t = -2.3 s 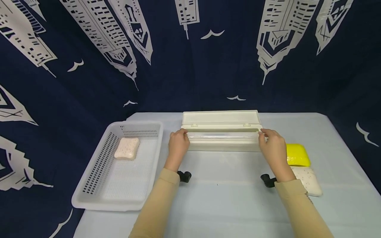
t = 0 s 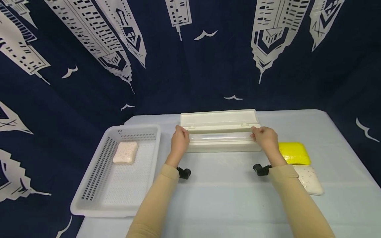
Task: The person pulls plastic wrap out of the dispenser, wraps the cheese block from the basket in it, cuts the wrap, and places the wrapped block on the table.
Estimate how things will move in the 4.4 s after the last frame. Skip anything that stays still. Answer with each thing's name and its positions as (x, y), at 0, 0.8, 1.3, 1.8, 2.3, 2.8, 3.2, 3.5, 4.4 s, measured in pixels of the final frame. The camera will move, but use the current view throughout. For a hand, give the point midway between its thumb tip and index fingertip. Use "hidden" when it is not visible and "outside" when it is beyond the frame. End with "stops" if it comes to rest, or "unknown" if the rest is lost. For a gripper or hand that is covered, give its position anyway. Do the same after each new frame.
clear plastic wrap sheet: (221, 136) (221, 130) (224, 122) (225, 116) (226, 110) (228, 116) (227, 140) (227, 171) (226, 182)
left hand: (190, 132) (188, 125) (186, 112) (182, 103) (177, 95) (178, 109) (174, 138) (181, 184) (191, 218)
right hand: (257, 131) (263, 122) (272, 109) (279, 96) (290, 86) (296, 101) (299, 140) (296, 188) (278, 220)

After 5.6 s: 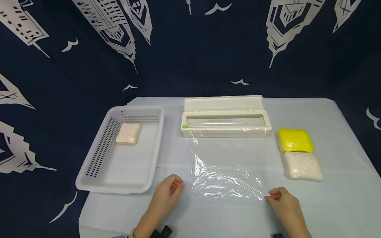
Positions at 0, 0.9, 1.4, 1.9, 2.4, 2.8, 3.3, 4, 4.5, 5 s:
pale pink speckled cheese block: (129, 134) (129, 134) (128, 131) (129, 131) (140, 115) (203, 136) (228, 167) stops
left hand: (187, 185) (120, 123) (131, 136) (130, 135) (140, 121) (200, 139) (228, 166) (228, 169) (206, 181) (198, 193)

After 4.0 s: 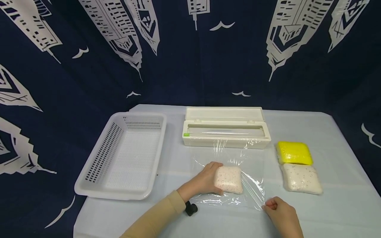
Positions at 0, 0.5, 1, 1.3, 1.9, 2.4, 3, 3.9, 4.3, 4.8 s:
pale pink speckled cheese block: (228, 179) (227, 177) (227, 177) (227, 177) (227, 177) (227, 177) (227, 177) (227, 177) (227, 176) (228, 166)
clear plastic wrap sheet: (228, 176) (228, 176) (228, 176) (228, 174) (228, 170) (228, 170) (228, 170) (228, 170) (228, 169) (230, 161)
left hand: (227, 179) (206, 190) (197, 202) (196, 199) (199, 183) (197, 180) (196, 178) (217, 188) (218, 187) (222, 168)
right hand: (270, 207) (272, 201) (268, 211) (270, 209) (270, 191) (268, 185) (267, 186) (247, 190) (245, 190) (245, 172)

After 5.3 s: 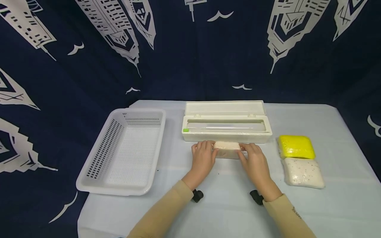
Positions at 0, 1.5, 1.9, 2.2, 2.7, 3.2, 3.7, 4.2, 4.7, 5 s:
green slide cutter: (186, 130) (186, 130) (186, 131) (186, 130) (189, 130) (227, 130) (248, 131) (267, 131) hidden hidden
left hand: (221, 147) (199, 129) (196, 130) (195, 131) (197, 130) (198, 130) (198, 130) (198, 130) (200, 134) (200, 138)
right hand: (242, 149) (201, 131) (190, 130) (192, 130) (198, 130) (234, 131) (255, 131) (275, 132) (263, 133) (262, 135)

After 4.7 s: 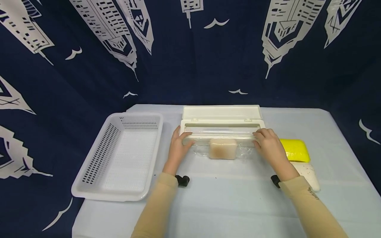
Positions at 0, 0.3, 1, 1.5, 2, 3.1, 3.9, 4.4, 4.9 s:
left hand: (197, 138) (197, 142) (199, 142) (197, 143) (197, 142) (201, 152) (222, 142) (219, 159) (222, 160)
right hand: (259, 137) (258, 139) (255, 136) (246, 137) (249, 139) (245, 150) (231, 143) (224, 142) (221, 144)

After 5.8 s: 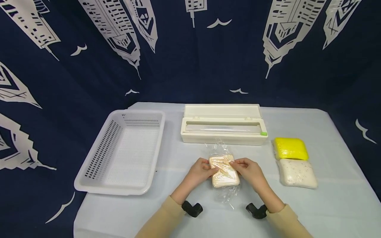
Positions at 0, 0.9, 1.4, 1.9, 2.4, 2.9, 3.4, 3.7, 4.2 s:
pale pink speckled cheese block: (224, 171) (219, 177) stops
clear plastic wrap sheet: (224, 172) (219, 177) (219, 178) stops
left hand: (218, 167) (213, 158) (221, 154) (222, 162) (221, 173) (220, 174) (216, 177) (210, 189) (220, 201)
right hand: (236, 164) (231, 163) (230, 161) (227, 162) (227, 168) (226, 180) (229, 183) (233, 187) (232, 198)

